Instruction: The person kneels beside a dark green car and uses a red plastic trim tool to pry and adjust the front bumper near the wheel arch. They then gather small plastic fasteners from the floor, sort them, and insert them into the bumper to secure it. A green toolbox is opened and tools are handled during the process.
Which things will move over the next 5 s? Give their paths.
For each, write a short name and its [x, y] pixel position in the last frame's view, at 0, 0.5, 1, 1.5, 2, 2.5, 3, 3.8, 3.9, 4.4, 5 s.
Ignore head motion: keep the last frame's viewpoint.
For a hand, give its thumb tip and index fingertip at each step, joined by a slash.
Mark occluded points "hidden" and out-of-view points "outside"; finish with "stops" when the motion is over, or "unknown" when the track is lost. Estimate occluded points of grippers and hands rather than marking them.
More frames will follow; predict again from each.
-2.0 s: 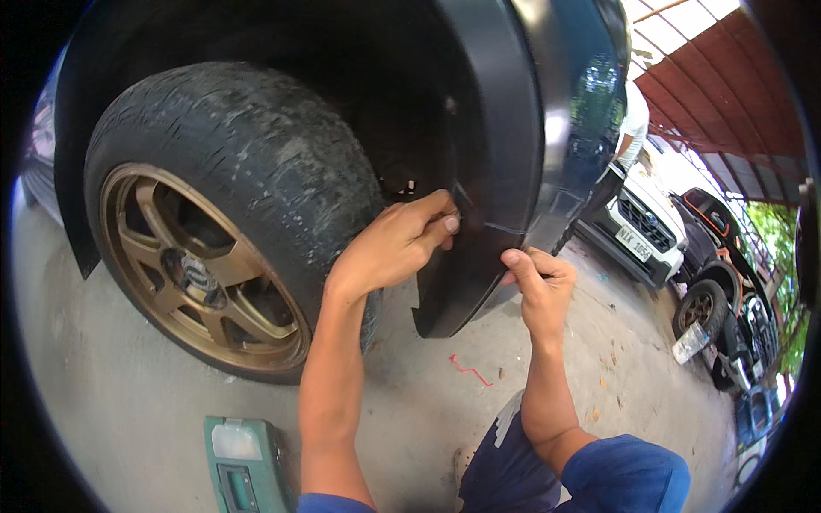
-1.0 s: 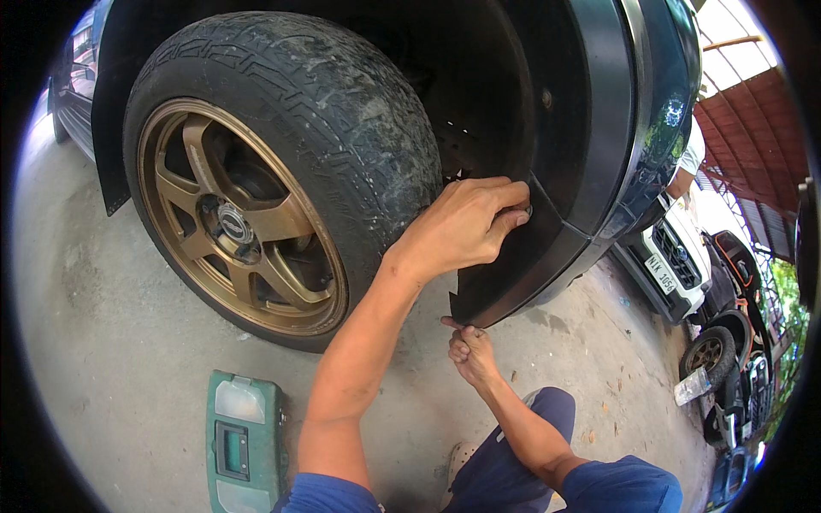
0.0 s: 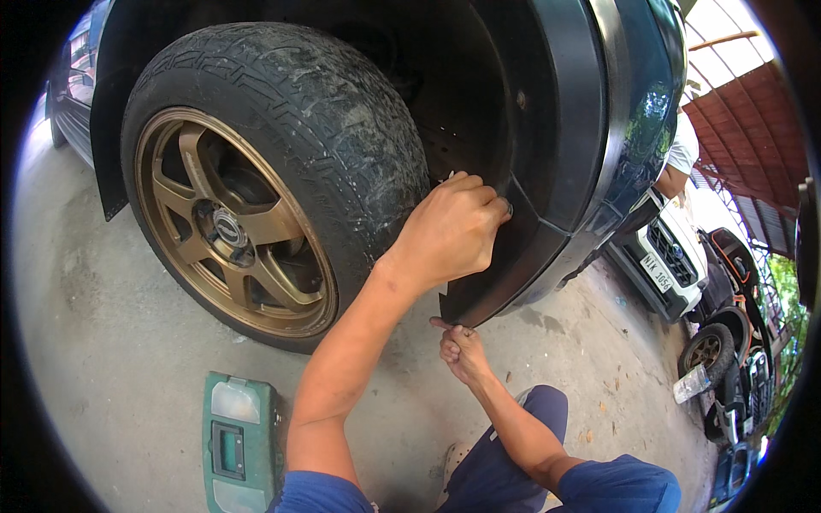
handful of small black fasteners: hidden hidden hidden hidden hidden hidden [449, 376] [470, 374] [476, 371] hidden hidden
small dark bumper fastener: hidden hidden hidden hidden hidden hidden hidden hidden [378, 368] [438, 308] hidden
left hand: [494, 220]/[496, 212] [505, 213]/[489, 228] [488, 220]/[496, 210] [510, 204]/[486, 230] [496, 213]/[492, 221] [405, 208]/[443, 215] [422, 352]/[436, 343] [372, 394]/[376, 386] [386, 369]/[384, 362] [431, 304]/[429, 293] [468, 314]/[468, 306]
right hand: [454, 323]/[432, 322] [456, 323]/[433, 322] [455, 324]/[432, 322] [454, 323]/[432, 322] [455, 323]/[432, 321] [457, 324]/[435, 328] [462, 348]/[431, 348] [473, 348]/[454, 344] [477, 344]/[459, 341] [501, 324]/[463, 327] [513, 331]/[492, 347]

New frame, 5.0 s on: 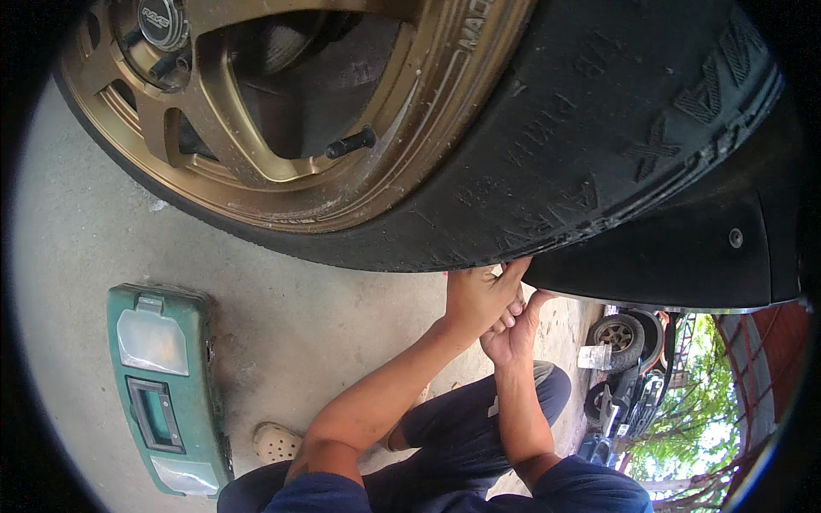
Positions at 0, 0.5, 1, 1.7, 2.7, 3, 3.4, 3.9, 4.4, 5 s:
left hand: [528, 256]/[529, 244] [531, 251]/[533, 232] [530, 242]/[532, 226] [525, 224]/[521, 220] [523, 223]/[516, 219] [525, 223]/[519, 221] [527, 224]/[523, 220] [523, 223]/[520, 219] [401, 363]/[418, 346] [238, 443]/[232, 429]
right hand: [552, 287]/[522, 297] [550, 287]/[521, 297] [548, 281]/[508, 273] [538, 270]/[492, 252] [535, 267]/[509, 272] [533, 267]/[493, 252] [536, 268]/[510, 271] [532, 265]/[504, 266] [366, 304]/[348, 293] [219, 315]/[225, 329]

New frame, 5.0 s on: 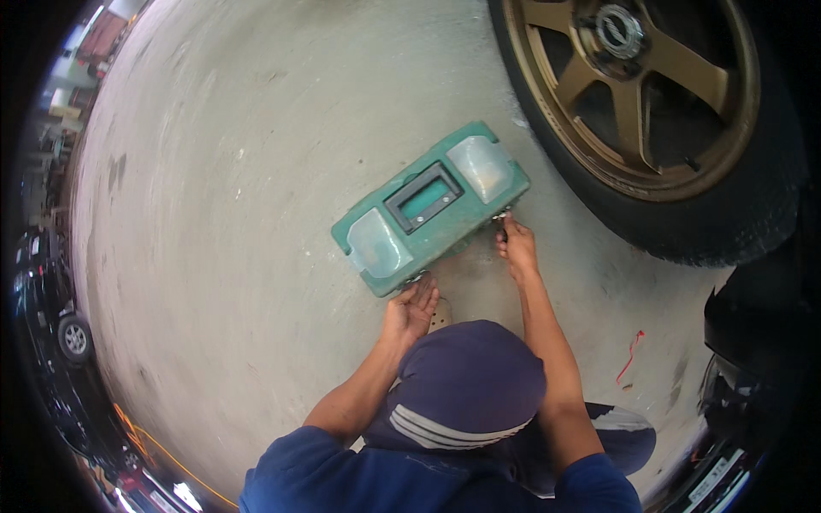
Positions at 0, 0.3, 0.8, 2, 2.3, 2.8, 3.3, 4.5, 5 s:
green plastic toolbox: [431, 208] [428, 209] [430, 208] [406, 172] [407, 175] [422, 195] stops
left hand: [414, 286]/[419, 278] [417, 288]/[425, 282] [445, 318]/[449, 309] [329, 119]/[324, 108] [333, 127]/[324, 113] [367, 177]/[367, 166] [388, 218]/[390, 209] [413, 262]/[410, 257] [458, 195]/[428, 164]
right hand: [507, 212]/[497, 225] [515, 216]/[505, 229] [510, 213]/[494, 225] [501, 257]/[497, 248] [503, 262]/[498, 251] [494, 258]/[494, 250] [508, 267]/[505, 257] [500, 259]/[505, 237] [450, 238]/[483, 187]

